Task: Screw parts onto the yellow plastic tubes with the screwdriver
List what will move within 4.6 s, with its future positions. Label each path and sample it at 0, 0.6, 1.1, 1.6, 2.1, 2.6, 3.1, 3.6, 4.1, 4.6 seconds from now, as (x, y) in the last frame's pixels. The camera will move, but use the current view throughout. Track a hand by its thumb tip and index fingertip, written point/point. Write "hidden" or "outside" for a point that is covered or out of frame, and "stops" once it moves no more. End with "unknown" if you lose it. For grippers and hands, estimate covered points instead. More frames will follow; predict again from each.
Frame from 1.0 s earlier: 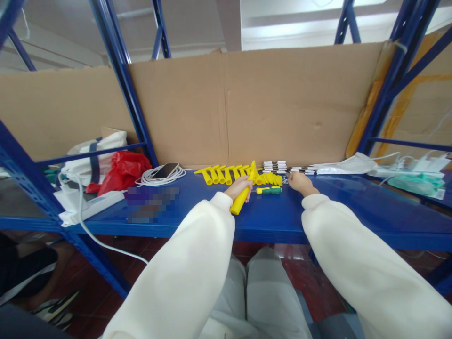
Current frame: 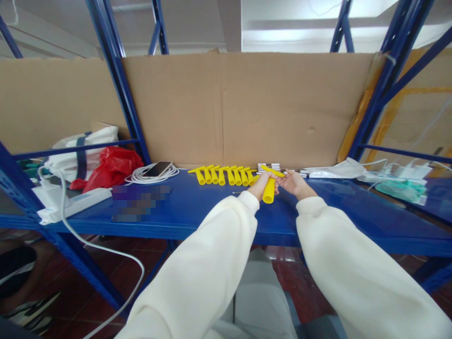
yellow T-shaped plastic tube: (270, 185) (242, 187) (247, 191) (242, 191) stops
green and yellow screwdriver: (260, 192) (260, 192) (260, 192) (258, 193) (264, 184) (267, 174) (267, 176) (266, 175) (269, 174) (271, 174)
left hand: (278, 174)/(280, 177) (249, 180)/(251, 173) (257, 189)/(257, 174) (251, 182)/(244, 167) (245, 183)/(240, 167) (248, 183)/(242, 167) (249, 181)/(241, 169) (249, 182)/(241, 169) (247, 184)/(243, 168) (247, 185)/(246, 169)
right hand: (283, 169)/(276, 170) (284, 169)/(275, 170) (265, 178)/(264, 175) (261, 195)/(259, 191) (271, 187)/(267, 182) (273, 180)/(270, 175) (272, 180)/(268, 175) (272, 180)/(268, 175) (275, 180)/(273, 173) (276, 178)/(273, 173)

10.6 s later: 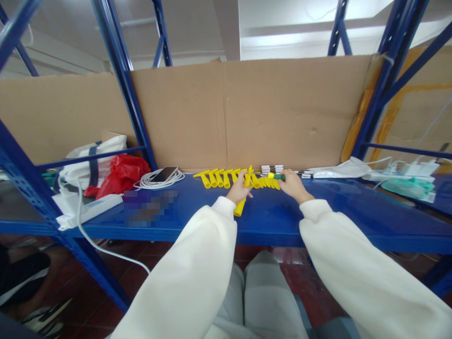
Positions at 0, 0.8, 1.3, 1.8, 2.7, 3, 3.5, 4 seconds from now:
green and yellow screwdriver: (276, 176) (276, 180) (276, 180) (275, 183) (269, 194) stops
left hand: (250, 188)/(250, 173) (251, 189)/(251, 172) (251, 188)/(251, 172) (250, 188)/(251, 171) (258, 192)/(261, 174) (258, 193)/(262, 175) (258, 193)/(263, 175) (255, 192)/(257, 173)
right hand: (280, 180)/(277, 177) (278, 185)/(276, 180) (277, 186)/(276, 183) (278, 187)/(275, 186) (262, 178)/(260, 176) (264, 176)/(262, 179) (265, 178)/(264, 180) (285, 179)/(283, 180)

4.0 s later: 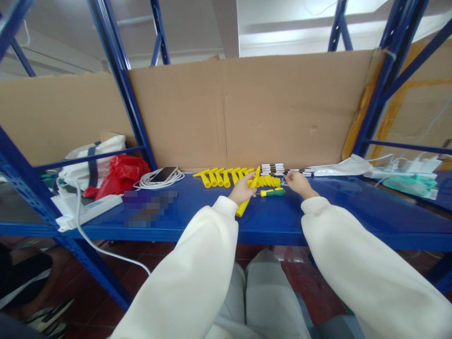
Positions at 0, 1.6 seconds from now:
yellow T-shaped plastic tube: (249, 193) (266, 180)
left hand: (255, 190)/(257, 172) (272, 173)/(273, 157)

